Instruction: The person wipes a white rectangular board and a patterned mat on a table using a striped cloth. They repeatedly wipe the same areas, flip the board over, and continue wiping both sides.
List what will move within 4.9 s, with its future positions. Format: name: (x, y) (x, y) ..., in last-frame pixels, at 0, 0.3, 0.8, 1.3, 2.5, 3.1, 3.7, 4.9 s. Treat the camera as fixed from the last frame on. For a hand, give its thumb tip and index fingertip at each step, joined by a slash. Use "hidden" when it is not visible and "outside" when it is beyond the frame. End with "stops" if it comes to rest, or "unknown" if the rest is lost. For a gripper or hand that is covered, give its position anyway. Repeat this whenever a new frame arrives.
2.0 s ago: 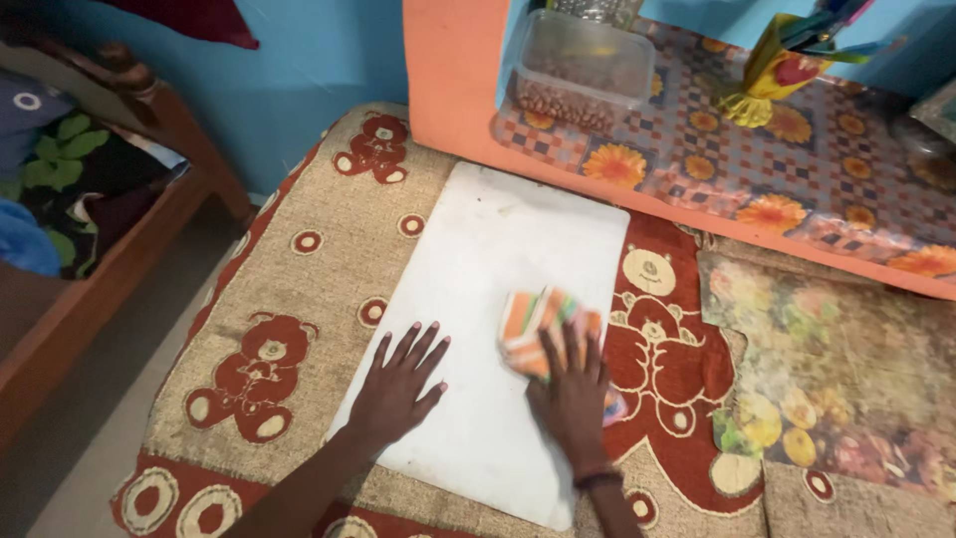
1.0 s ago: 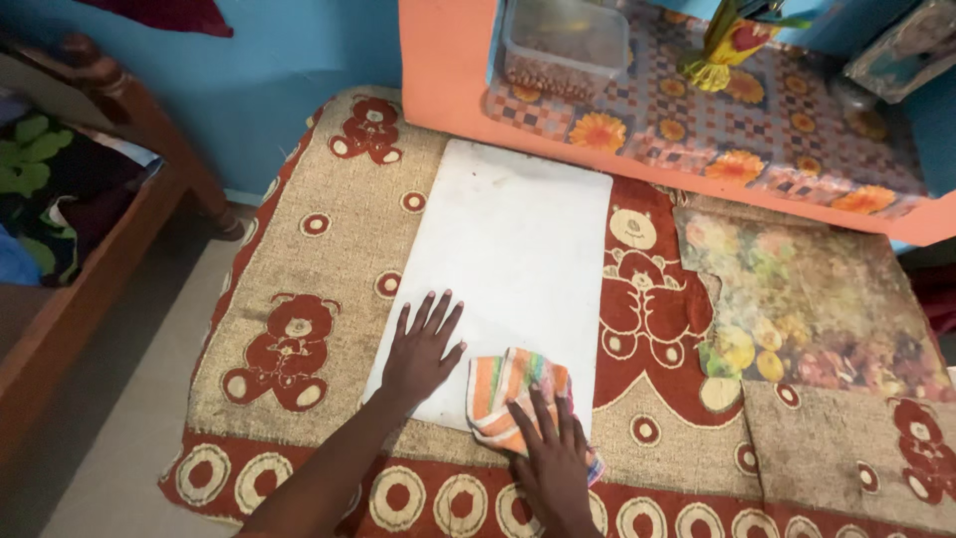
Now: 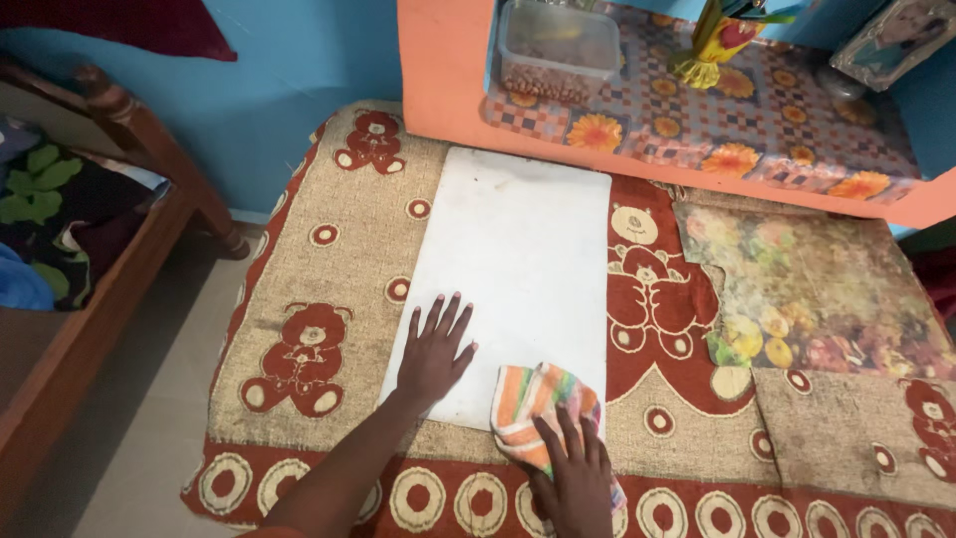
striped orange and white cloth: (544, 409) (575, 373) (490, 354) (564, 339) (506, 263) (477, 349) (528, 207) (511, 208)
left hand: (476, 345)/(469, 304) (472, 355)/(468, 314) (442, 350)/(461, 317) (440, 348)/(459, 317) (433, 352)/(425, 310) (426, 359)/(422, 313) (436, 346)/(424, 305) (451, 320)/(439, 283)
right hand: (523, 462)/(538, 414) (547, 413)/(573, 377) (466, 390)/(491, 345) (530, 362)/(558, 327) (477, 285)/(497, 243) (471, 403)/(478, 341) (516, 238)/(524, 201) (489, 241)/(504, 209)

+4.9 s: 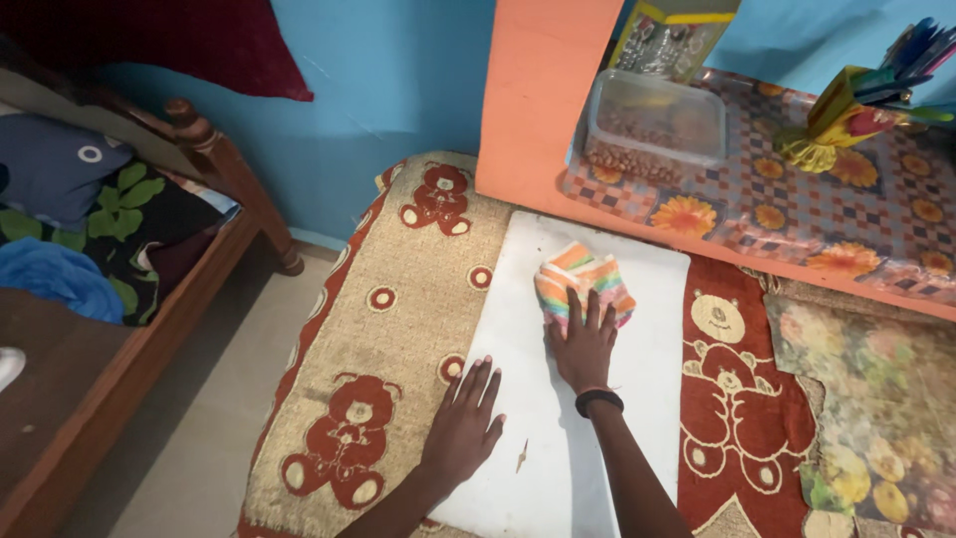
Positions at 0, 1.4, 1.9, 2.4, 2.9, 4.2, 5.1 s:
striped orange and white cloth: (583, 291) (577, 301) (557, 409) (581, 261) (568, 345) (573, 262) (544, 262)
right hand: (553, 324)/(574, 290) (543, 350)/(567, 302) (522, 477)/(546, 415) (553, 310)/(574, 265) (532, 398)/(562, 351) (544, 288)/(572, 257) (515, 292)/(541, 258)

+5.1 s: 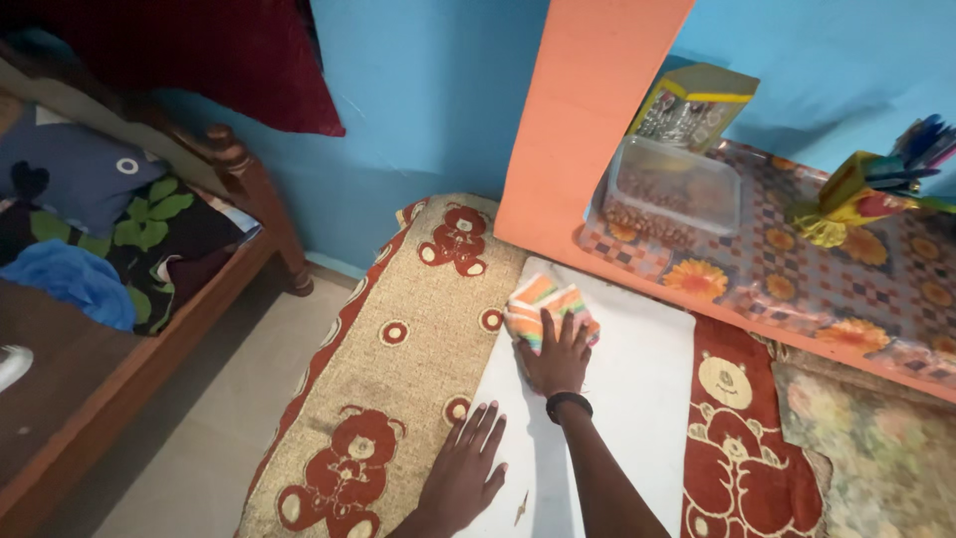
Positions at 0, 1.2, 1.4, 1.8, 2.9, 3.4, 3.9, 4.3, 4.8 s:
striped orange and white cloth: (550, 314) (549, 353) (555, 364) (649, 402) (627, 439) (609, 417) (545, 428) (625, 490) (556, 463)
left hand: (504, 467)/(500, 417) (501, 469)/(495, 420) (501, 469)/(497, 421) (500, 470)/(495, 420) (502, 479)/(497, 429) (492, 477)/(486, 419) (495, 480)/(490, 431) (496, 499)/(489, 441) (482, 522)/(477, 461)
right hand: (520, 341)/(547, 309) (515, 381)/(541, 347) (522, 395)/(549, 361) (606, 407)/(646, 389) (585, 454)/(629, 427) (565, 433)/(609, 407) (511, 472)/(536, 421) (579, 521)/(619, 479) (509, 495)/(551, 453)

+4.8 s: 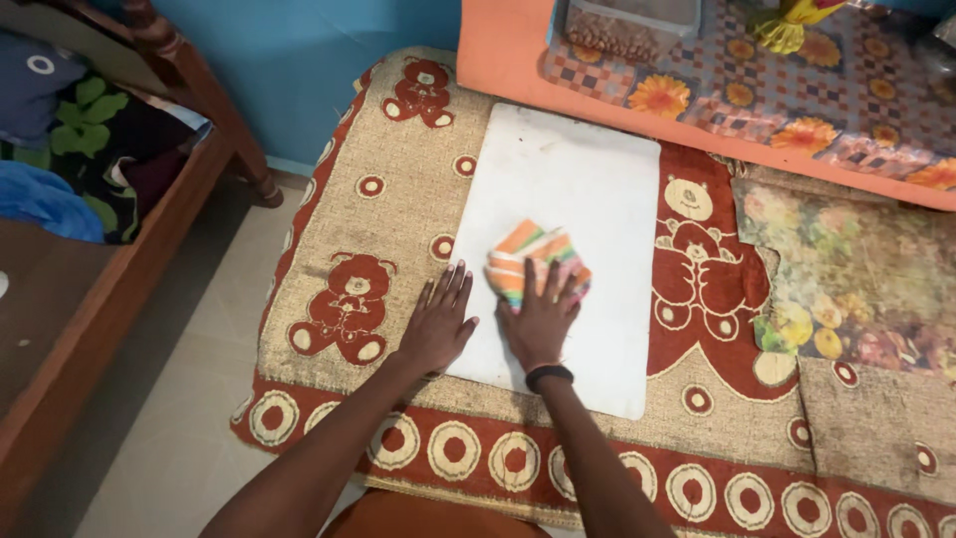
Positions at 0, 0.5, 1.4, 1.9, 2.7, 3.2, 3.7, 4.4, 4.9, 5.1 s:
striped orange and white cloth: (536, 265) (550, 291) (529, 312) (506, 348) (457, 330) (621, 388) (800, 473) (802, 446) stops
white-backed floral mat with pink spot: (556, 254) (556, 254) (556, 254) (556, 254) (556, 254) (556, 254) (551, 251) (699, 132) (638, 131) (566, 192)
left hand: (476, 318)/(466, 273) (473, 333)/(458, 286) (456, 390)/(451, 306) (437, 365)/(446, 325) (432, 382)/(431, 316) (426, 379)/(444, 321) (487, 385)/(486, 334) (540, 212)/(565, 176) (425, 144)/(422, 122) (428, 176)/(426, 157)
right hand: (498, 297)/(532, 258) (523, 332)/(548, 288) (492, 343)/(526, 308) (486, 398)/(503, 349) (440, 380)/(449, 342) (606, 440)/(625, 392) (759, 505)/(755, 473) (650, 319)/(647, 312) (723, 317)/(680, 277) (783, 338)/(746, 294)

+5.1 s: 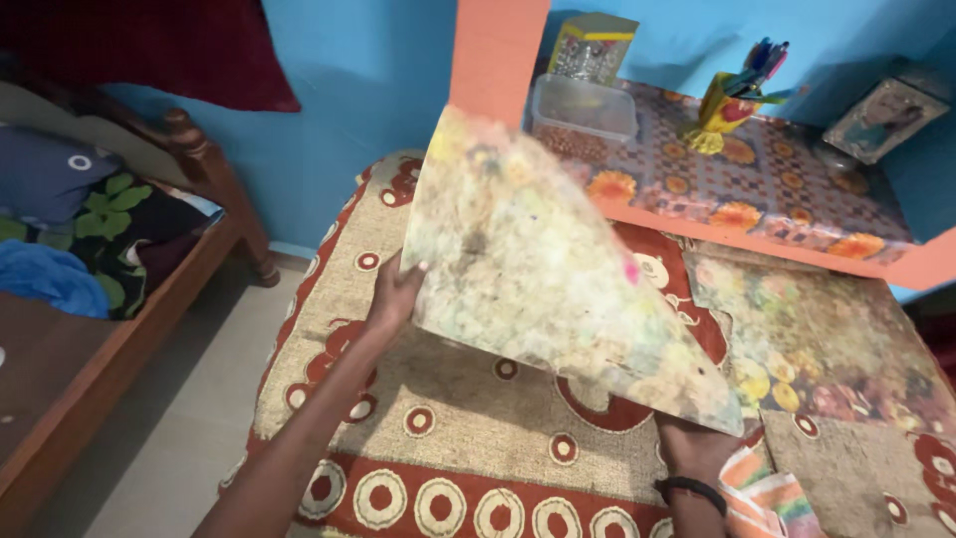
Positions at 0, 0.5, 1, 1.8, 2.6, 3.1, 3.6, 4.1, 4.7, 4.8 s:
white-backed floral mat with pink spot: (545, 276) (551, 346) (565, 297) (567, 295) (567, 290) (567, 290) (567, 290) (567, 290) (558, 282) (554, 280)
torn fruit-patterned mat: (814, 344) (814, 344) (814, 344) (836, 348) (793, 327) (792, 325) (787, 326) (774, 323) stops
left hand: (426, 263)/(424, 248) (421, 349)/(414, 322) (440, 316)/(427, 287) (441, 307)/(434, 271) (446, 304)/(442, 270) (448, 301)/(441, 269) (454, 302)/(445, 267) (454, 300)/(444, 264) (512, 312)/(502, 271) (517, 314)/(504, 274)
right hand: (747, 397)/(710, 360) (680, 430)/(692, 421) (716, 374)/(730, 361) (754, 384)/(767, 387) (696, 395)/(702, 371) (702, 392)/(715, 350) (692, 393)/(702, 352) (682, 375)/(689, 345) (661, 344)/(679, 303) (653, 347)/(672, 308)

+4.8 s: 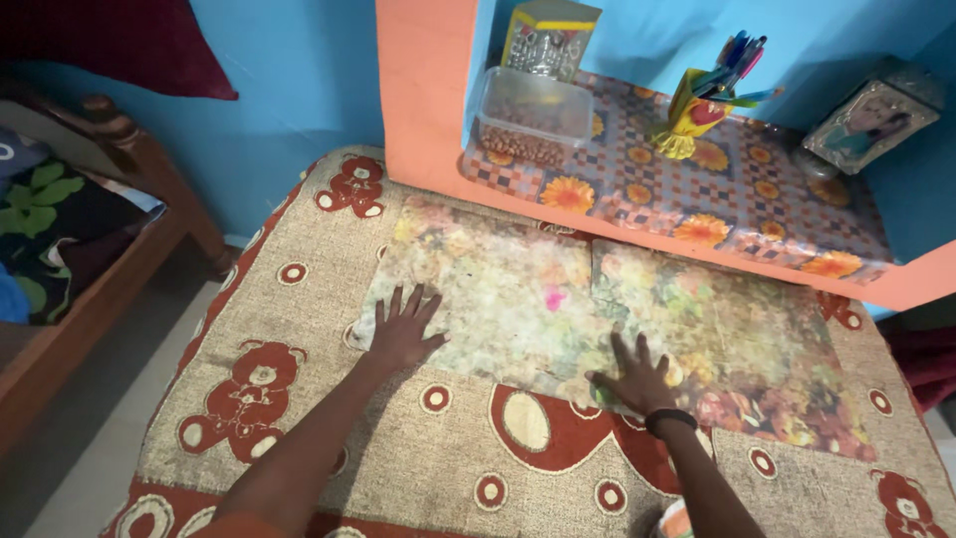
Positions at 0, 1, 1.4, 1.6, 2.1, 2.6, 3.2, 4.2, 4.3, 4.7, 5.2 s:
left hand: (446, 335)/(436, 290) (442, 327)/(429, 285) (439, 326)/(426, 282) (440, 325)/(426, 282) (453, 338)/(449, 296) (477, 336)/(468, 288) (440, 301)/(423, 252) (529, 339)/(528, 288) (572, 362)/(580, 311) (647, 404)/(663, 361) (635, 422)/(643, 374)
right hand: (592, 374)/(617, 332) (585, 382)/(607, 340) (587, 390)/(620, 348) (589, 387)/(627, 347) (586, 383)/(626, 345) (590, 356)/(625, 319) (555, 310)/(592, 265) (671, 402)/(713, 377) (696, 415)/(740, 388) (729, 436)/(763, 412) (760, 411)/(793, 394)

